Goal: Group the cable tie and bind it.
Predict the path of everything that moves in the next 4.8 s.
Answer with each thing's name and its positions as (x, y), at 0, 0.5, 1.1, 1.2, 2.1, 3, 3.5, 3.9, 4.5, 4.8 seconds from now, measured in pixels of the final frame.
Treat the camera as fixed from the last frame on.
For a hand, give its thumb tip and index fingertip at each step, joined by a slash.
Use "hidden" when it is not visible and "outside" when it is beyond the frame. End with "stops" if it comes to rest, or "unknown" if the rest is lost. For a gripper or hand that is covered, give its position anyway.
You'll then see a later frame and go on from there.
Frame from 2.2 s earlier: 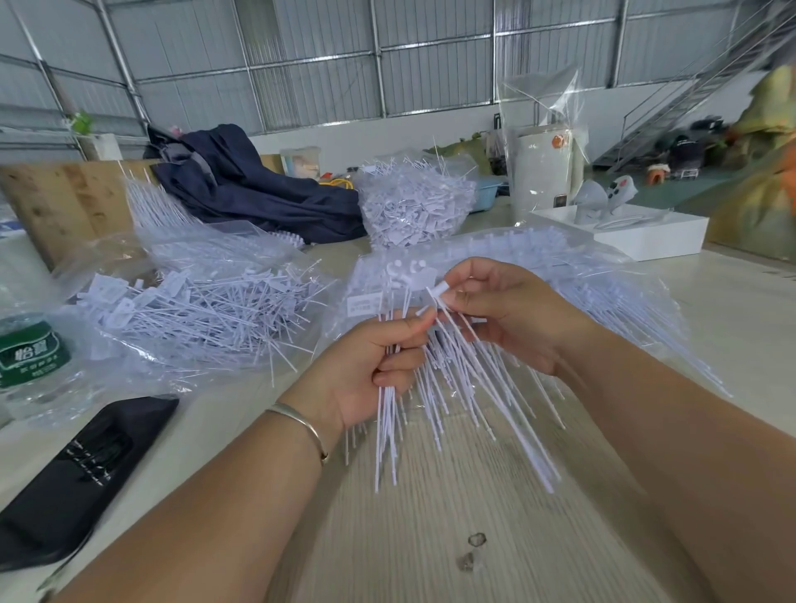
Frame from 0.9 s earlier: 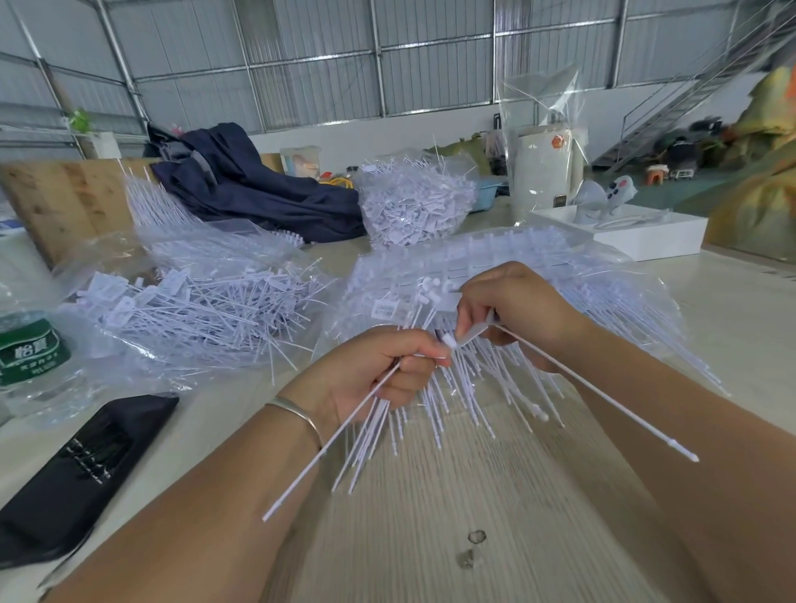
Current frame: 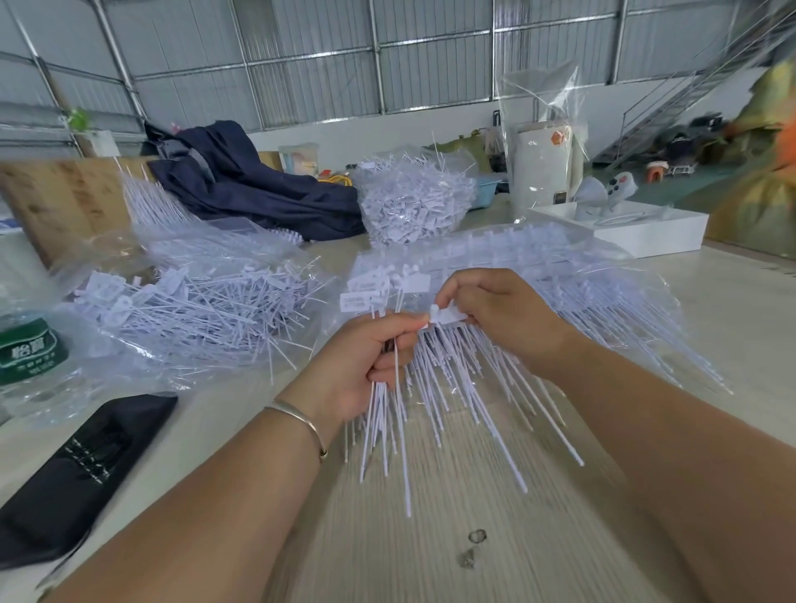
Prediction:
bundle of white tag cable ties: (387, 336) (391, 331) (383, 346) (383, 345) (399, 328) (389, 324) (385, 307) (405, 320) (351, 296) (375, 298)
short strip of white cable ties: (463, 346) (529, 340) (459, 357) (455, 356) (497, 357) (464, 338) (441, 310) (455, 344) hidden hidden
left hand: (427, 322)/(419, 336) (436, 358)/(409, 348) (418, 303)/(408, 342) (427, 302)/(403, 335) (448, 305)/(425, 330) (433, 308)/(424, 324) (430, 315)/(405, 328) (435, 353)/(426, 356) (363, 311)/(350, 322) (411, 300)/(390, 312)
right hand: (460, 294)/(438, 311) (501, 299)/(480, 313) (447, 322)/(442, 319) (439, 326)/(440, 318) (440, 293)/(408, 322) (447, 284)/(434, 300) (443, 302)/(443, 317) (449, 335)/(472, 339) (479, 251)/(495, 287) (474, 269)/(465, 268)

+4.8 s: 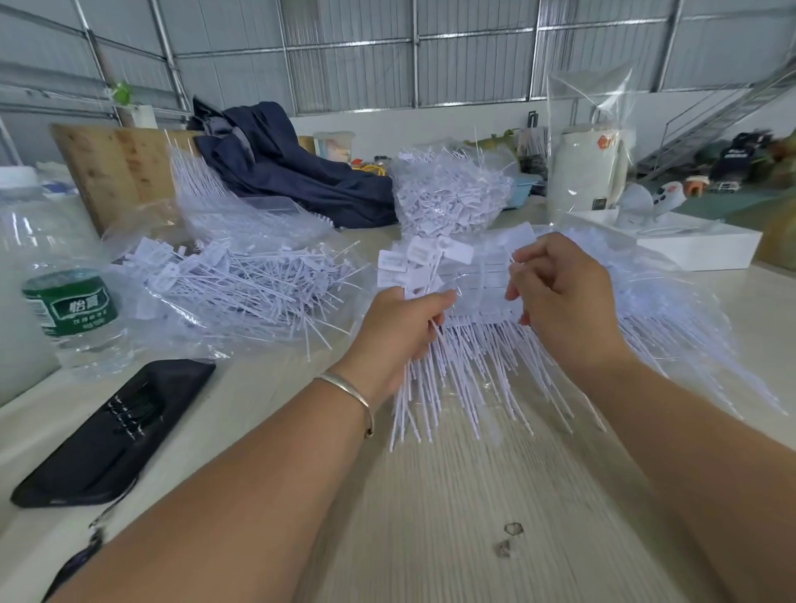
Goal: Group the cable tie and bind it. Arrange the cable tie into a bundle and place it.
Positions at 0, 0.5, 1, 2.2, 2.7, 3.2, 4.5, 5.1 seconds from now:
bundle of white tag cable ties: (418, 286) (429, 299) (409, 293) (413, 298) (386, 264) (371, 220) hidden hidden
left hand: (453, 291)/(431, 302) (466, 274)/(473, 291) (456, 276)/(454, 277) (429, 253)/(424, 282) (411, 244)/(422, 279) (395, 244)/(412, 279) (407, 317)/(412, 300) (423, 324)/(421, 321)
right hand: (521, 265)/(513, 263) (490, 291)/(484, 290) (464, 295)/(469, 303) (409, 394)/(399, 367) (434, 317)/(451, 347) (416, 259)/(443, 295) (494, 315)/(515, 327) (504, 326)/(504, 324)

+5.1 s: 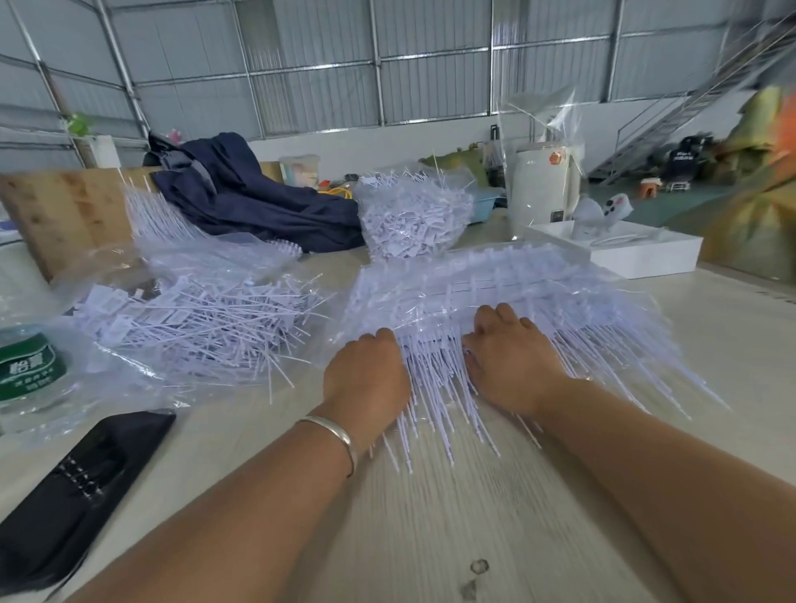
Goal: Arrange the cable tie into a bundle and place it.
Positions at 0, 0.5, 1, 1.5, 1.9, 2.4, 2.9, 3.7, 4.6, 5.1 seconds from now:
long strip of white cable ties: (454, 361) (449, 374) (451, 403) (475, 416) (491, 408) (486, 283) (437, 276) (442, 395) (489, 371) (499, 351)
left hand: (388, 354)/(386, 351) (414, 352)/(388, 360) (404, 353)/(377, 386) (453, 383)/(439, 359) (415, 376)/(427, 361) (414, 380)/(421, 357) (319, 291)/(392, 324) (415, 381)/(401, 361) (396, 325)/(401, 348) (356, 327)/(341, 351)
right hand: (468, 350)/(469, 347) (472, 365)/(474, 356) (470, 376)/(471, 375) (469, 352)/(497, 370) (444, 338)/(519, 339) (411, 122)/(521, 205) (390, 156)/(475, 204) (397, 314)/(440, 327) (466, 292)/(516, 330) (497, 275)/(563, 282)

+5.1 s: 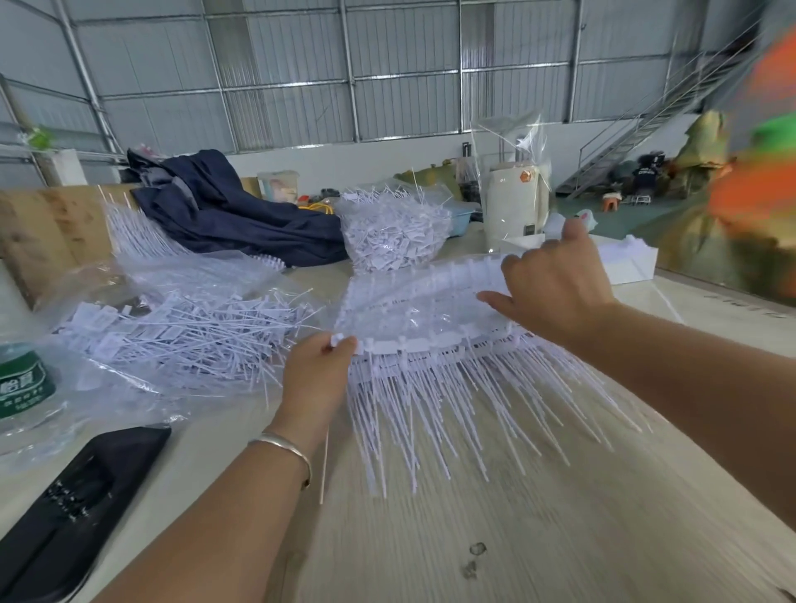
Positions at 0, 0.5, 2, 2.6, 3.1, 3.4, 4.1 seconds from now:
long strip of white cable ties: (485, 354) (463, 375) (520, 365) (505, 374) (490, 372) (481, 383) (490, 383)
bundle of white tag cable ties: hidden hidden (345, 359) (349, 364) (361, 367) (387, 371) (355, 386)
left hand: (350, 337)/(337, 360) (377, 347)/(373, 361) (364, 351)/(345, 356) (401, 342)/(385, 353) (405, 335)/(378, 346) (421, 327)/(440, 336) (392, 350)/(389, 356)
right hand: (481, 285)/(540, 290) (452, 289)/(463, 309) (442, 307)/(479, 335) (425, 334)/(441, 348) (430, 329)/(451, 355) (421, 327)/(423, 362) (446, 333)/(450, 348)

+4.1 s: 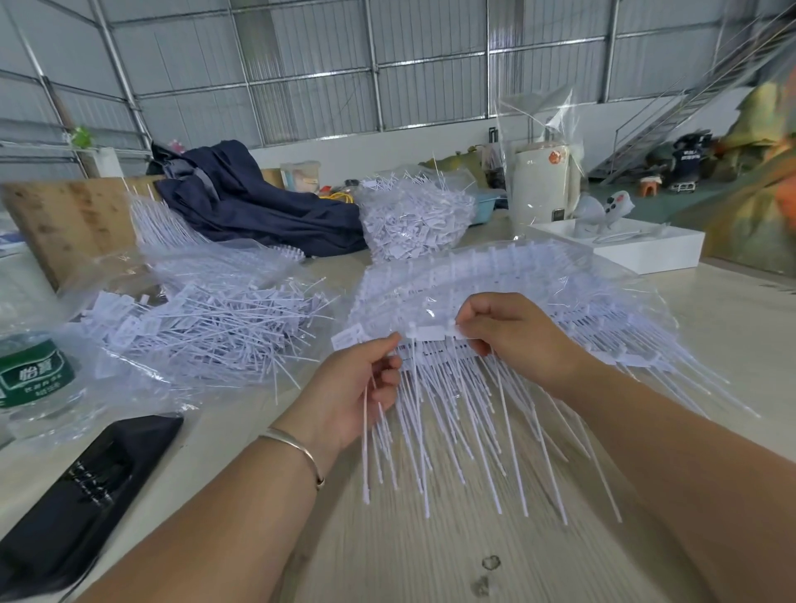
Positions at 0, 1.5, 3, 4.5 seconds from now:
long strip of white cable ties: (510, 379) (511, 382) (498, 392) (522, 387)
bundle of white tag cable ties: (366, 379) (414, 380) (380, 379) (388, 374)
left hand: (405, 341)/(401, 348) (459, 344)/(457, 351) (438, 346)/(423, 361) (435, 370)/(420, 355)
right hand: (462, 324)/(466, 341) (447, 296)/(469, 332) (435, 344)/(462, 351) (468, 334)/(471, 341)

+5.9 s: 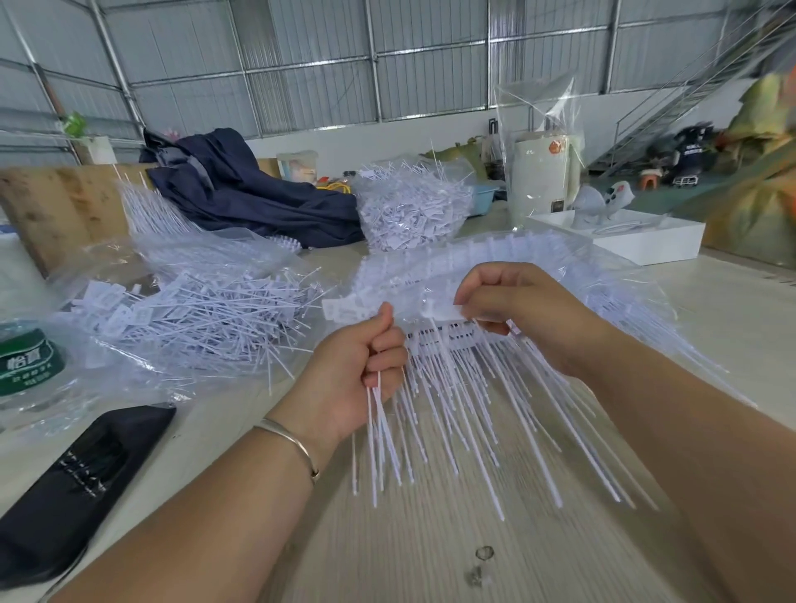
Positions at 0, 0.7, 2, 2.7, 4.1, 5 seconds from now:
long strip of white cable ties: (498, 367) (491, 381) (501, 396) (474, 375) (484, 370) (451, 364)
bundle of white tag cable ties: (369, 361) (374, 362) (388, 357) (374, 350) (367, 353) (384, 353)
left hand: (401, 307)/(383, 324) (426, 332)/(414, 341) (435, 360)/(416, 364) (417, 299)/(408, 335) (403, 296)/(397, 332) (437, 306)/(435, 320)
right hand: (460, 309)/(462, 313) (445, 337)/(435, 329) (455, 348)/(453, 354) (455, 340)/(442, 337) (444, 320)/(454, 315) (439, 319)/(439, 313)

